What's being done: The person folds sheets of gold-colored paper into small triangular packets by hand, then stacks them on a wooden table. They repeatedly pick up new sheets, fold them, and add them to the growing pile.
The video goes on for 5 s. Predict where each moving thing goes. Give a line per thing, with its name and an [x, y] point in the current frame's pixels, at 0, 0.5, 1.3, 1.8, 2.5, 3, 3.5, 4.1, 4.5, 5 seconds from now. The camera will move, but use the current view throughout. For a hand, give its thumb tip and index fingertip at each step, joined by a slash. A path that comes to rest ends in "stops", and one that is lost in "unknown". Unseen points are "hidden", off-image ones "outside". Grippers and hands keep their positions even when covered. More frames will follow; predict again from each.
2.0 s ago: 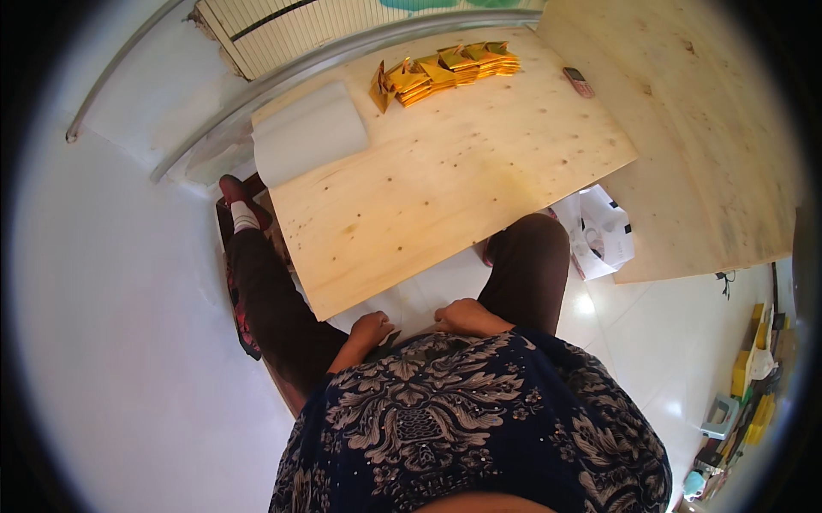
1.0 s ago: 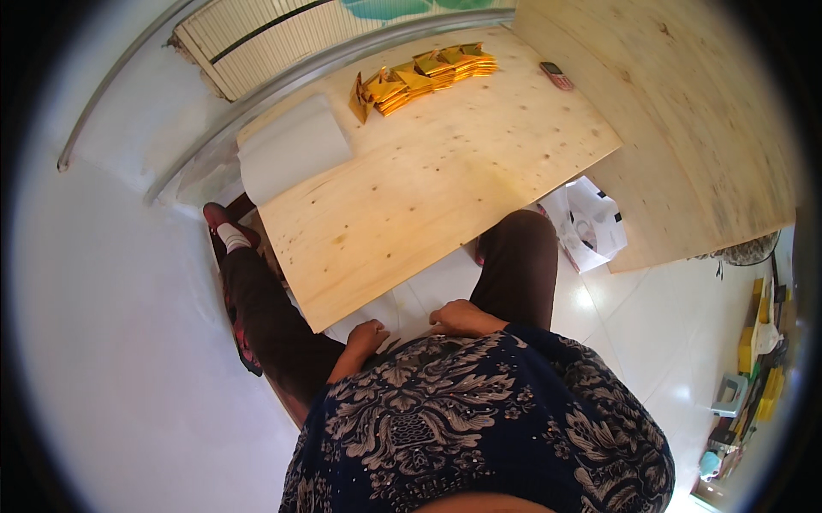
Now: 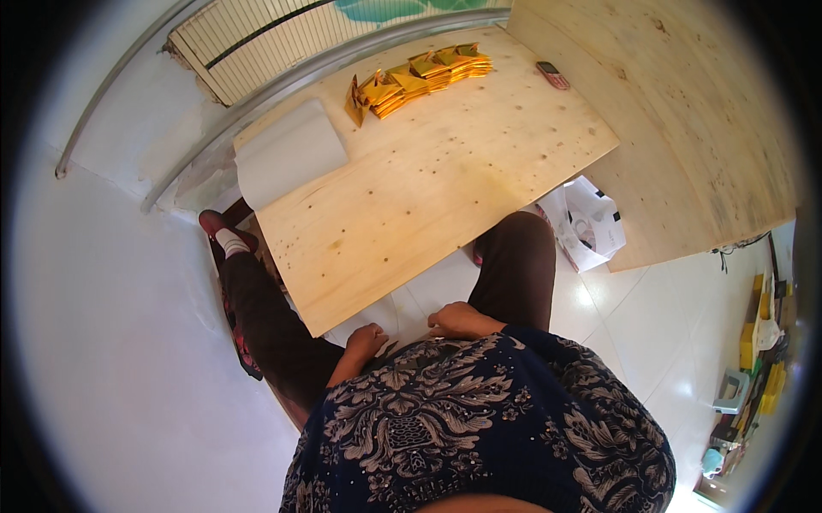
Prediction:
folded gold paper packet: [353, 103] [353, 103] [353, 103] [353, 103] [353, 103] [353, 103] [350, 101] [345, 95] [331, 105] [316, 119]
left hand: [387, 338]/[379, 335] [383, 353]/[382, 341] [464, 106]/[468, 84] [462, 100]/[446, 77] [438, 106]/[414, 85] [404, 116]/[390, 99] [367, 104]/[333, 92] [340, 107]/[334, 105] [352, 72]/[343, 64] [383, 87]/[360, 91]
right hand: [433, 335]/[436, 328] [415, 267]/[414, 272] [487, 112]/[485, 116] [489, 114]/[490, 119] [480, 114]/[476, 115] [472, 118]/[468, 119] [466, 119]/[458, 118] [459, 120]/[454, 121] [461, 124]/[454, 124] [458, 126]/[451, 126]

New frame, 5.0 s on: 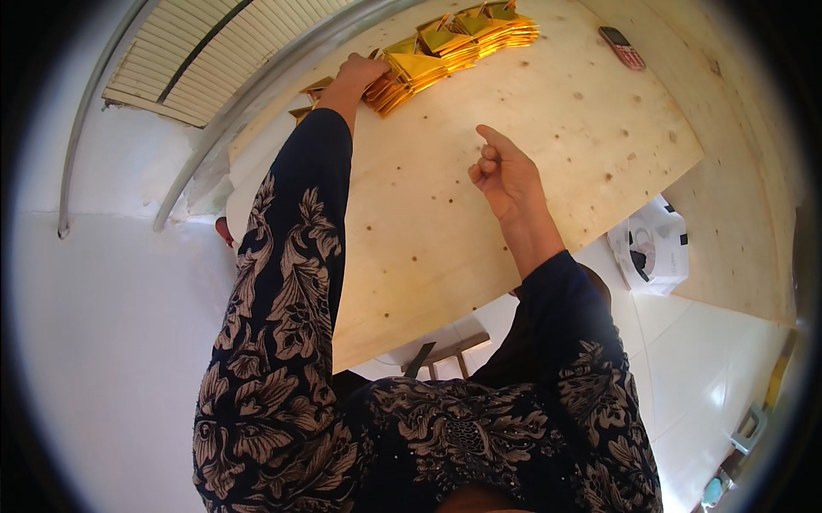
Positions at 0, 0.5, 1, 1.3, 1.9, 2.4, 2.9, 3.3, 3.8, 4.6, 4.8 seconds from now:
bundle of folded gold paper packets: [383, 87] [386, 93] [396, 154] [396, 177] stops
loose stack of folded gold paper packets: [415, 65] [415, 65] [415, 65] [415, 65] [452, 102] [443, 91] [415, 67] [431, 88] [432, 87] [422, 90] [422, 90]
left hand: [392, 65]/[365, 71] [400, 87]/[373, 82] [407, 143]/[396, 111] [431, 142]/[396, 98] [446, 141]/[413, 85] [442, 131]/[413, 81] [351, 167]/[351, 157] [401, 137]/[378, 147] [413, 113]/[380, 80] [380, 131]/[364, 137] [390, 128]/[380, 129]
right hand: [488, 133]/[479, 129] [495, 131]/[482, 126] [480, 142]/[476, 141] [498, 124]/[503, 122] [450, 70]/[486, 53] [459, 117]/[455, 91] [415, 64]/[420, 68] [465, 144]/[465, 146] [463, 123]/[462, 122] [431, 154]/[427, 158] [427, 154]/[422, 158]

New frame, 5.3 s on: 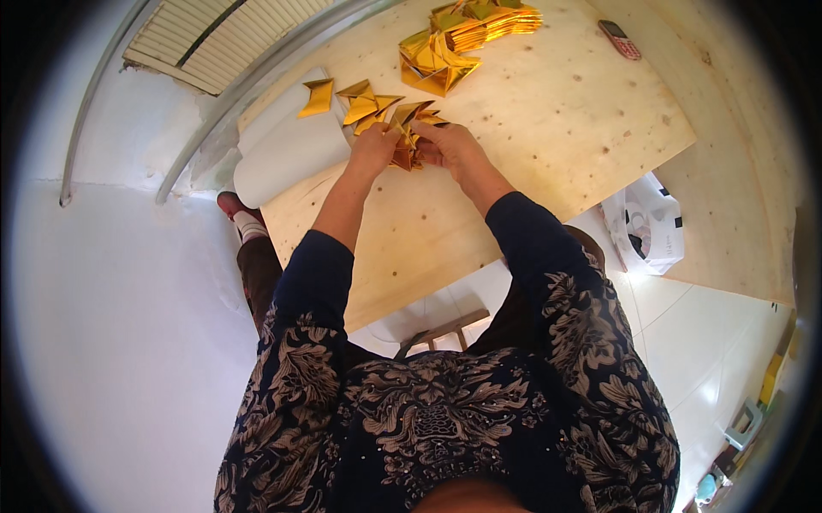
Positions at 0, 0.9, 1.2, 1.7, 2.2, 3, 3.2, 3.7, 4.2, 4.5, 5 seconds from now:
bundle of folded gold paper packets: [408, 136] [465, 329] [479, 416] [499, 412] [489, 401] [474, 449] [466, 443] [425, 379] [488, 157] [495, 153] [486, 167]
folded gold paper packet: [356, 100] [356, 100] [356, 100] [356, 100] [356, 100] [356, 100] [356, 100] [356, 100] [353, 93] [358, 94] [454, 127]
left hand: [396, 125]/[397, 138] [457, 267]/[470, 238] [424, 295]/[466, 263] [489, 372]/[489, 325] [471, 339]/[475, 296] [464, 386]/[464, 297] [448, 362]/[459, 277] [455, 313]/[460, 293] [356, 120]/[355, 99] [354, 100]/[360, 86] [439, 179]/[455, 161]
right hand: [415, 124]/[417, 133] [437, 285]/[443, 249] [472, 333]/[470, 284] [493, 307]/[490, 284] [498, 332]/[473, 304] [468, 368]/[458, 336] [461, 369]/[453, 338] [412, 332]/[405, 299] [474, 135]/[455, 129] [475, 127]/[469, 129] [466, 133]/[454, 139]

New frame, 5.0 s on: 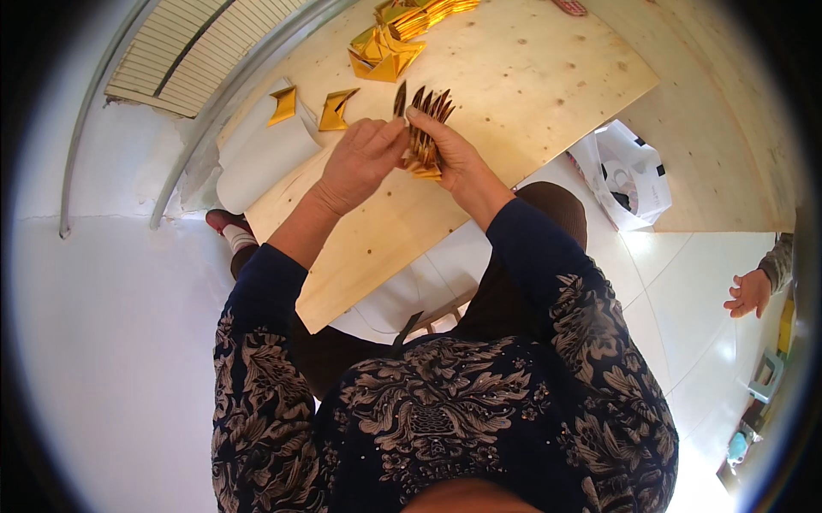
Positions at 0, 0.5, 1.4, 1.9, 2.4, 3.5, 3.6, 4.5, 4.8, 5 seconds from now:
bundle of folded gold paper packets: [428, 132] [437, 138] [434, 144] [436, 146] [428, 148] [366, 339] [363, 339] [364, 329] stops
folded gold paper packet: [283, 105] [283, 105] [283, 105] [285, 103] [327, 115] hidden hidden hidden hidden hidden
folded gold paper packet: [337, 109] [337, 109] [418, 147] hidden hidden hidden hidden hidden hidden hidden
left hand: [395, 158]/[406, 137] [349, 95]/[333, 69] [421, 144]/[418, 144] [297, 115]/[277, 113] [332, 133]/[320, 129] [381, 340]/[377, 317] [380, 336]/[376, 315] [378, 331]/[370, 307] [380, 337]/[369, 309] [381, 339]/[369, 310]
right hand: [413, 110]/[405, 118] [420, 120]/[412, 118] [409, 127]/[415, 118] [411, 123]/[424, 112] [402, 129]/[405, 129] [338, 326]/[356, 311] [338, 328]/[356, 311] [365, 319]/[359, 306] [368, 313]/[361, 305] [369, 313]/[363, 305]

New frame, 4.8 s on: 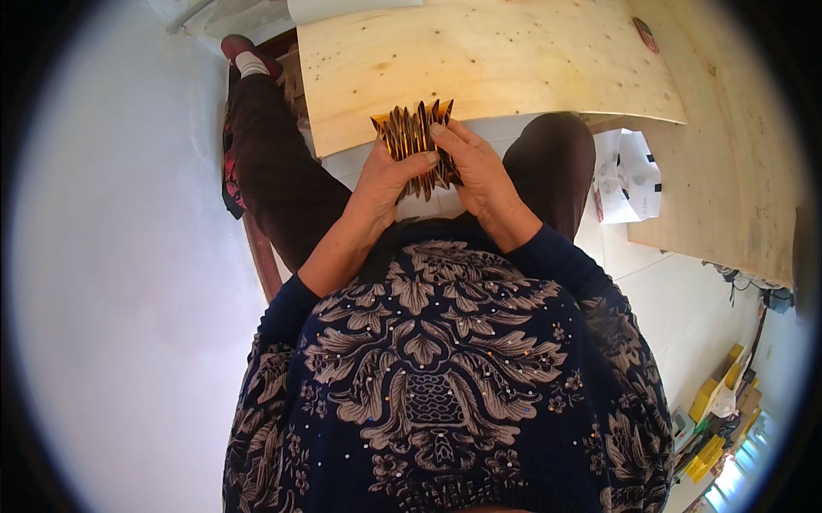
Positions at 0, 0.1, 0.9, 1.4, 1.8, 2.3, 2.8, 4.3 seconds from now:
bundle of folded gold paper packets: [416, 147] [420, 151] [426, 154] [431, 154] [432, 155] [434, 154] [468, 86] [449, 4]
left hand: [434, 158]/[426, 132] [437, 159]/[428, 131] [448, 162]/[431, 133] [454, 165]/[431, 130] [454, 167]/[429, 130] [452, 165]/[436, 131] [464, 86]/[461, 85] [449, 0]/outside
right hand: [435, 127]/[422, 123] [435, 127]/[423, 124] [431, 135]/[424, 127] [427, 134]/[423, 126] [425, 137]/[425, 128] [414, 145]/[421, 131] [452, 70]/[448, 77] outside

